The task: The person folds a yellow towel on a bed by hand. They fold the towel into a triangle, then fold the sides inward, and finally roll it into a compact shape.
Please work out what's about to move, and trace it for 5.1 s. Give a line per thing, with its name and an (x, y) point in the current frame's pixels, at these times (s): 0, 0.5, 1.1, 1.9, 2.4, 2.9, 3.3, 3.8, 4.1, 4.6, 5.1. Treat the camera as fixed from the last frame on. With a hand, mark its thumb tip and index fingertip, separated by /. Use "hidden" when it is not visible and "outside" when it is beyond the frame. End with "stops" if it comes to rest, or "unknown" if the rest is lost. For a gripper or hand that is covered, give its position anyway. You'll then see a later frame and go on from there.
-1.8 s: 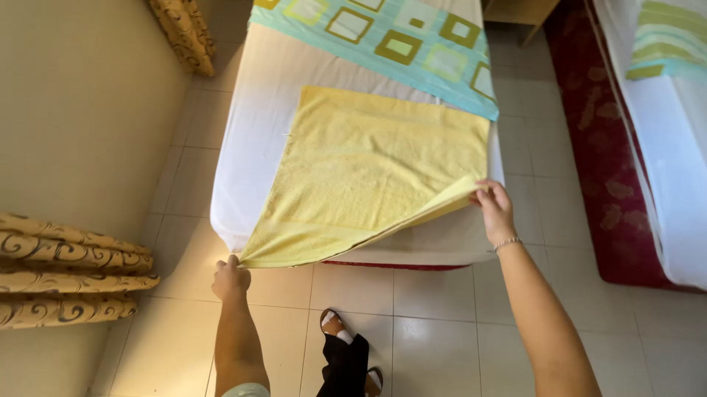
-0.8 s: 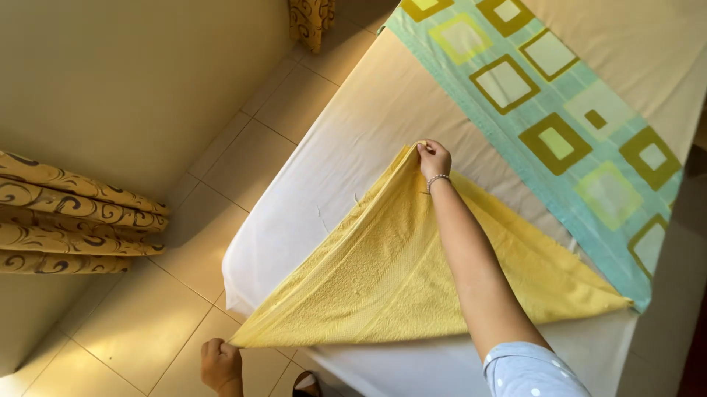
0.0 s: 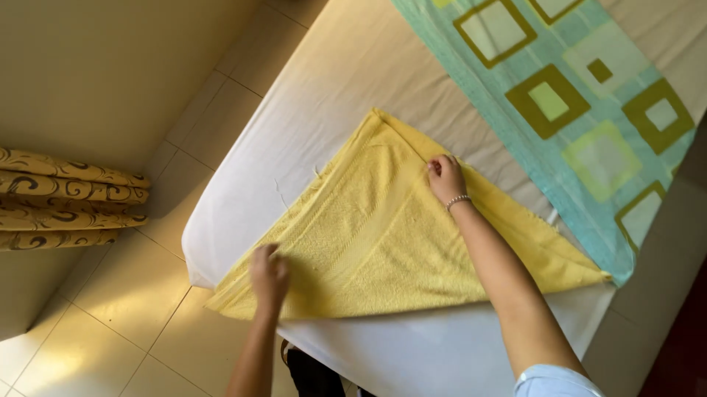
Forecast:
yellow towel: (387, 237) (396, 236) (398, 233) (395, 226) (395, 223) (393, 224) (394, 220) (398, 225) (388, 218) (410, 225) (402, 221)
left hand: (276, 257)/(276, 247) (363, 159)/(355, 140) (372, 129)/(362, 125) (334, 176)/(322, 163) (275, 251)/(261, 245) (231, 272)/(221, 268) (226, 291)/(231, 282) (227, 296)/(204, 299) (379, 254)/(376, 240) (404, 196)/(407, 165) (385, 141)/(399, 119)
right hand: (429, 165)/(431, 164) (456, 196)/(465, 193) (408, 142)/(415, 149) (430, 166)/(443, 155) (492, 214)/(504, 215) (522, 227)/(542, 213) (525, 259)/(547, 246) (528, 240)/(541, 226) (517, 232)/(531, 220) (517, 220)/(520, 216) (477, 177)/(483, 177)

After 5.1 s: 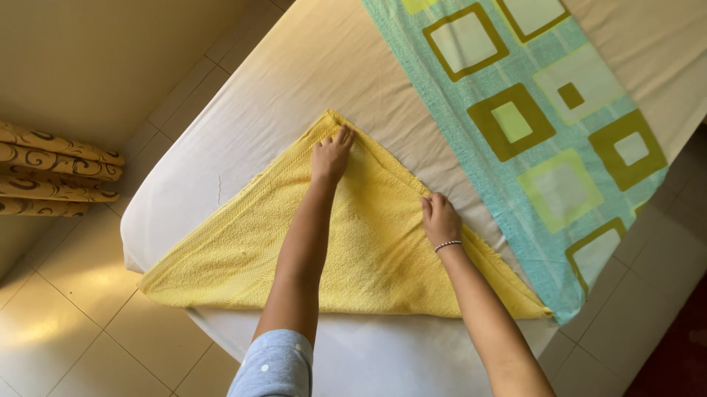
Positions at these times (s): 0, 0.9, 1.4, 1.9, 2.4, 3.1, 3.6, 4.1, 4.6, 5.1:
yellow towel: (342, 234) (337, 232) (336, 229) (338, 229) (337, 220) (347, 231) (345, 238) (313, 265) (318, 268) (322, 268)
left hand: (337, 149)/(354, 128) (337, 117)/(335, 104) (327, 199)/(308, 173) (225, 257)/(203, 237) (202, 300)/(201, 300) (149, 290)/(156, 289) (139, 279)/(153, 273) (194, 346)/(185, 344) (254, 370)/(257, 362) (264, 378)/(254, 359)
right hand: (422, 198)/(430, 199) (430, 189)/(438, 192) (436, 220)/(451, 202) (492, 276)/(511, 257) (521, 294)/(541, 312) (564, 301)/(573, 299) (527, 297)/(551, 293) (409, 342)/(410, 344) (395, 378)/(383, 373) (381, 384)/(367, 371)

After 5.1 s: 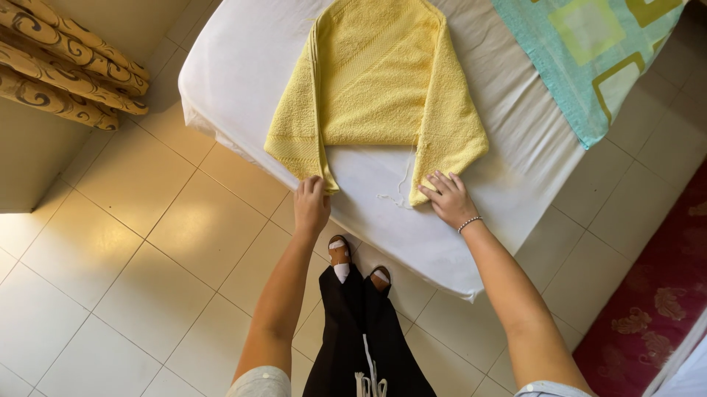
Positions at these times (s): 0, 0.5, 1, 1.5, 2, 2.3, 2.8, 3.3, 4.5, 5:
left hand: (328, 196)/(319, 175) (329, 209)/(333, 182) (355, 200)/(352, 187) (399, 200)/(397, 196) (353, 168)/(354, 175) (382, 172)/(373, 169) (405, 187)/(404, 193) (427, 188)/(424, 185) (425, 182)/(428, 185) (429, 180)/(427, 181)
right hand: (431, 198)/(419, 186) (415, 198)/(416, 189) (423, 189)/(427, 175) (435, 194)/(424, 175) (432, 189)/(427, 188) (430, 191)/(430, 188) (428, 190)/(430, 184) (432, 199)/(430, 185) (432, 187)/(431, 185) (428, 185)/(434, 188)

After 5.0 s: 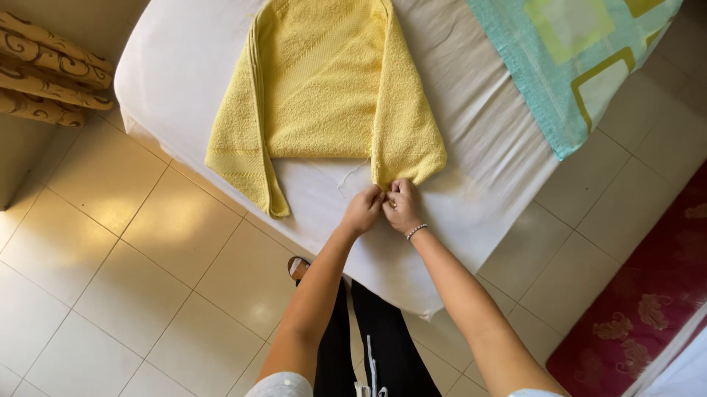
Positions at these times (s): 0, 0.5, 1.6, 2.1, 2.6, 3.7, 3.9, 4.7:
left hand: (383, 196)/(382, 196) (380, 197)/(374, 193) (370, 181)/(376, 181) (360, 173)/(354, 168) (369, 161)/(370, 159) (392, 141)/(389, 145) (395, 134)/(393, 139) (376, 131)/(380, 133)
right hand: (385, 200)/(391, 203) (392, 192)/(392, 197) (388, 196)/(388, 198) (385, 197)/(390, 199) (374, 164)/(369, 144) (389, 144)/(389, 147) (396, 140)/(391, 144) (396, 143)/(390, 147)

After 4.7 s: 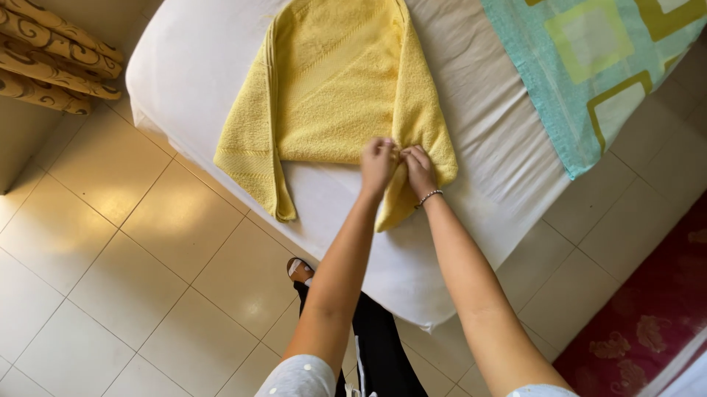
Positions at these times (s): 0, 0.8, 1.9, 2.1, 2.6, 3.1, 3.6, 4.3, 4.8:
left hand: (389, 140)/(393, 142) (392, 164)/(384, 145) (412, 145)/(409, 148) (414, 144)/(407, 147) (405, 145)/(398, 146) (221, 286)/(234, 267) (232, 272)/(215, 259) outside/(242, 383) outside/(273, 381)
right hand: (408, 153)/(402, 157) (403, 157)/(399, 161) (403, 149)/(398, 150) (406, 149)/(398, 147) (402, 153)/(399, 154) (386, 184)/(383, 172) (356, 222)/(361, 199) (369, 387)/(396, 359) (371, 377)/(416, 357)

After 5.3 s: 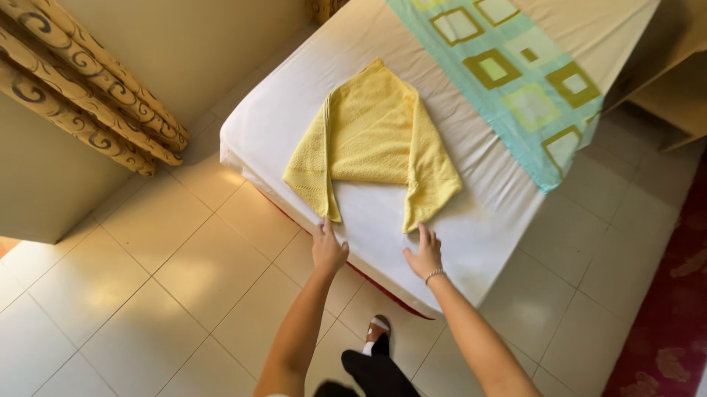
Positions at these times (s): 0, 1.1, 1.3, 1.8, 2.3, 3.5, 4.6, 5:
left hand: (346, 244)/(326, 217) (357, 228)/(348, 208) (360, 221)/(346, 198) (350, 211)/(334, 193) (349, 187)/(348, 160) (246, 177)/(240, 169) (330, 225)/(333, 212) (335, 231)/(336, 209)
right hand: (404, 250)/(420, 222) (397, 225)/(396, 211) (396, 227)/(398, 210) (400, 226)/(405, 207) (391, 192)/(407, 163) (509, 178)/(523, 179) (411, 228)/(410, 219) (409, 232)/(406, 222)

